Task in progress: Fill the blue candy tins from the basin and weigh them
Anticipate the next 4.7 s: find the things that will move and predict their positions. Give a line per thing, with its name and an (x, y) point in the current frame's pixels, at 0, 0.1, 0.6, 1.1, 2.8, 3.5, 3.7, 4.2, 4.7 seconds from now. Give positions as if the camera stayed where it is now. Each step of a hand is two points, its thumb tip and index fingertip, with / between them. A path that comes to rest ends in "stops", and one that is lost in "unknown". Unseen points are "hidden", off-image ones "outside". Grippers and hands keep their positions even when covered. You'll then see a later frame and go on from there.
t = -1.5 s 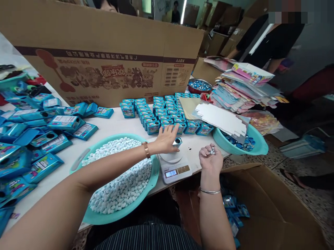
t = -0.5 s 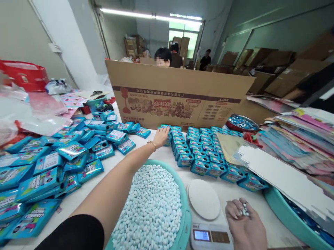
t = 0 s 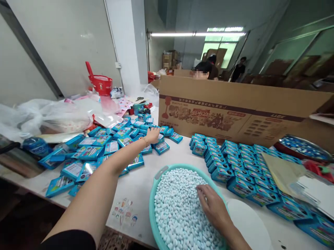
blue candy tin: hidden hidden (147, 152) (132, 180) (138, 189) (177, 197) (177, 195) (176, 192) (178, 195)
blue candy tin: hidden hidden (156, 141) (154, 141) (133, 183) (178, 188) (178, 185) (176, 183) (181, 185)
left hand: (163, 139)/(162, 130) (160, 142)/(162, 133) (150, 154)/(149, 148) (135, 179)/(132, 176) (141, 191)/(125, 176) (167, 202)/(180, 176) (169, 201)/(179, 173) (175, 198)/(177, 171) (177, 202)/(180, 174)
right hand: (196, 191)/(195, 192) (192, 196)/(189, 190) (170, 157)/(170, 156) (156, 144)/(156, 144) (169, 206)/(170, 188) (190, 183)/(193, 180) (191, 180)/(192, 175) (194, 169)/(194, 169) (190, 168)/(188, 167)

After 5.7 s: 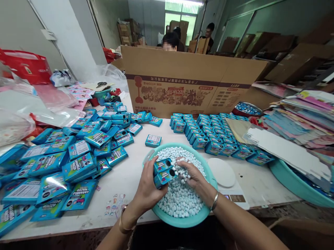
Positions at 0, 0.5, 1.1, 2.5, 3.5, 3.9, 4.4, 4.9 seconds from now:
blue candy tin: (164, 178) (172, 174) (170, 170) (168, 176) (172, 174) (172, 177) (167, 176) (171, 180)
blue candy tin: (163, 166) (170, 163) (169, 159) (166, 165) (170, 163) (171, 165) (168, 164) (171, 169)
left hand: (164, 183)/(158, 157) (170, 180)/(168, 154) (171, 178)/(167, 154) (167, 181)/(165, 160) (173, 178)/(170, 157) (174, 182)/(169, 160) (174, 185)/(166, 159) (168, 186)/(170, 162)
right hand: (176, 162)/(178, 160) (187, 146)/(179, 151) (190, 141)/(181, 146) (183, 156)/(185, 155) (184, 146)/(183, 148) (197, 146)/(192, 147) (173, 186)/(173, 181) (187, 152)/(188, 154)

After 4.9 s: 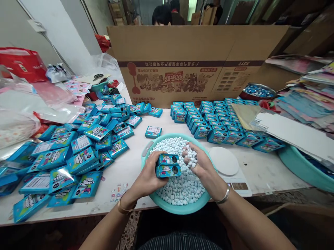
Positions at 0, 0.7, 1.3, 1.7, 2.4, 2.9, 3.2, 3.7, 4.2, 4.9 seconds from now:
blue candy tin: (169, 171) (171, 164) (163, 173) (162, 170) (163, 161) (150, 165) (150, 164) (150, 163) (168, 161) (235, 150)
blue candy tin: (169, 160) (170, 154) (167, 161) (166, 158) (233, 150) (230, 153) (230, 153) (230, 153) (230, 153) (275, 156)
left hand: (166, 177)/(167, 154) (176, 172)/(170, 149) (168, 184)/(164, 154) (166, 180)/(161, 149) (171, 167)/(161, 151) (158, 171)/(146, 157) unknown
right hand: (186, 143)/(187, 145) (186, 138)/(187, 139) (191, 141)/(191, 144) (184, 161)/(178, 152) (241, 152)/(236, 146) (260, 155)/(260, 146) (196, 192)/(192, 176) (176, 195)/(176, 174) (236, 157)/(254, 146) (268, 158)/(273, 153)

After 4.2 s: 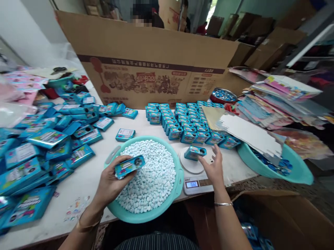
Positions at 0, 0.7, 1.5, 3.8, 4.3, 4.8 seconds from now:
blue candy tin: (129, 167) (199, 150) (157, 151) (158, 158) (161, 159) (162, 151)
blue candy tin: (195, 153) (227, 153) (205, 160) (197, 154) stops
left hand: (136, 170)/(131, 158) (197, 155)/(198, 145) (165, 161)/(158, 147) (146, 162)/(155, 157) (150, 162)/(159, 156) (159, 159)/(160, 153)
right hand: (200, 156)/(214, 144) (223, 155)/(228, 150) (198, 156)/(198, 137) (158, 146)/(152, 151) unknown

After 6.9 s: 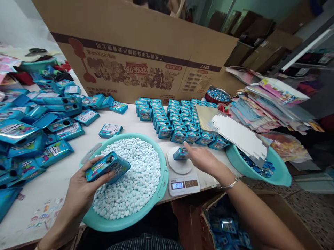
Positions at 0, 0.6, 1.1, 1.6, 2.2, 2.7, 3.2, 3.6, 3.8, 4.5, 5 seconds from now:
blue candy tin: hidden (92, 171) (130, 148) (186, 156) (188, 155) stops
blue candy tin: (181, 154) (143, 121) (147, 120) stops
handful of pale blue candies: hidden hidden hidden (208, 186) (211, 186) (203, 188) (200, 185) (219, 175) (220, 168) (211, 145) (221, 149)
right hand: (190, 155)/(184, 145) (145, 120)/(146, 118) (174, 117)/(172, 122) (213, 172)/(208, 177) (213, 173)/(217, 176) (203, 173)/(205, 181) (207, 172)/(207, 177) (220, 166)/(219, 172) (222, 154)/(222, 159) (213, 133)/(211, 138) (228, 135)/(222, 142)

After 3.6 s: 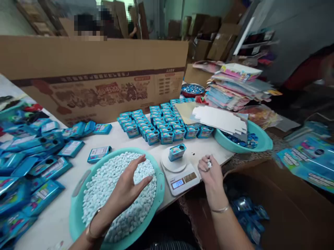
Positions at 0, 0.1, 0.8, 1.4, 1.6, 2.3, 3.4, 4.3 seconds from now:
blue candy tin: (177, 152) (177, 152) (177, 152) (177, 152) (177, 152) (116, 137) (111, 179) (129, 137)
handful of pale blue candies: (209, 164) (206, 158) (192, 140) (202, 140) (205, 148) (177, 162) hidden hidden
left hand: (148, 180)/(144, 162) (150, 180)/(146, 161) (110, 217)/(104, 206) (123, 194)/(115, 180) (171, 168)/(166, 144) (114, 143)/(113, 134) (106, 187)/(107, 184) (127, 141)/(125, 131)
right hand: (207, 156)/(208, 162) (204, 145)/(206, 149) (191, 128)/(191, 134) (203, 126)/(200, 135) (202, 135)/(203, 139) (170, 150)/(173, 154) unknown

